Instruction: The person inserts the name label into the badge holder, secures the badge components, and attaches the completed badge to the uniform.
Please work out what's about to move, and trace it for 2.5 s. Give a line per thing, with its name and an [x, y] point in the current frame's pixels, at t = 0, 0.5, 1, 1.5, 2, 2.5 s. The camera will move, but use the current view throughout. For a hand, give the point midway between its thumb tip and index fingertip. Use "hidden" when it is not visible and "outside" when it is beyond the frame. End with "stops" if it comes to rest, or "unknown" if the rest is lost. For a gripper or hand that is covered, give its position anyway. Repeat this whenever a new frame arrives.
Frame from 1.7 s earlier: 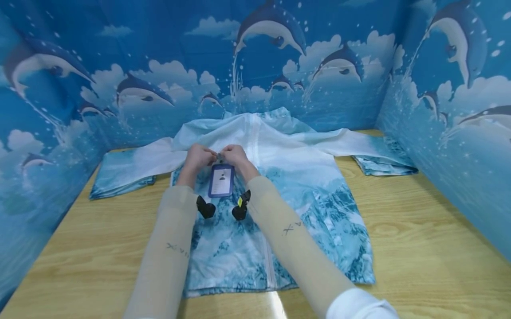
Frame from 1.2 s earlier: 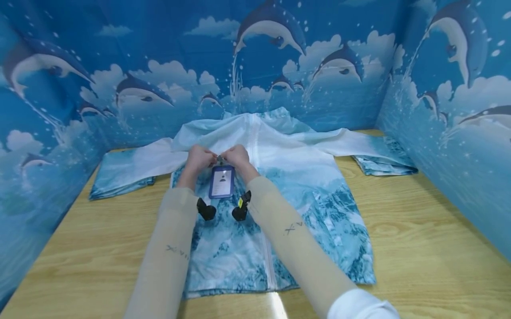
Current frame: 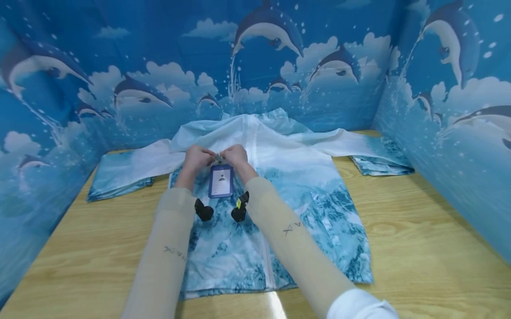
left hand: [213, 157] [209, 156] [206, 156] [206, 156] [198, 166] [196, 168]
right hand: [221, 155] [225, 156] [230, 151] [242, 150] [288, 159] [303, 165]

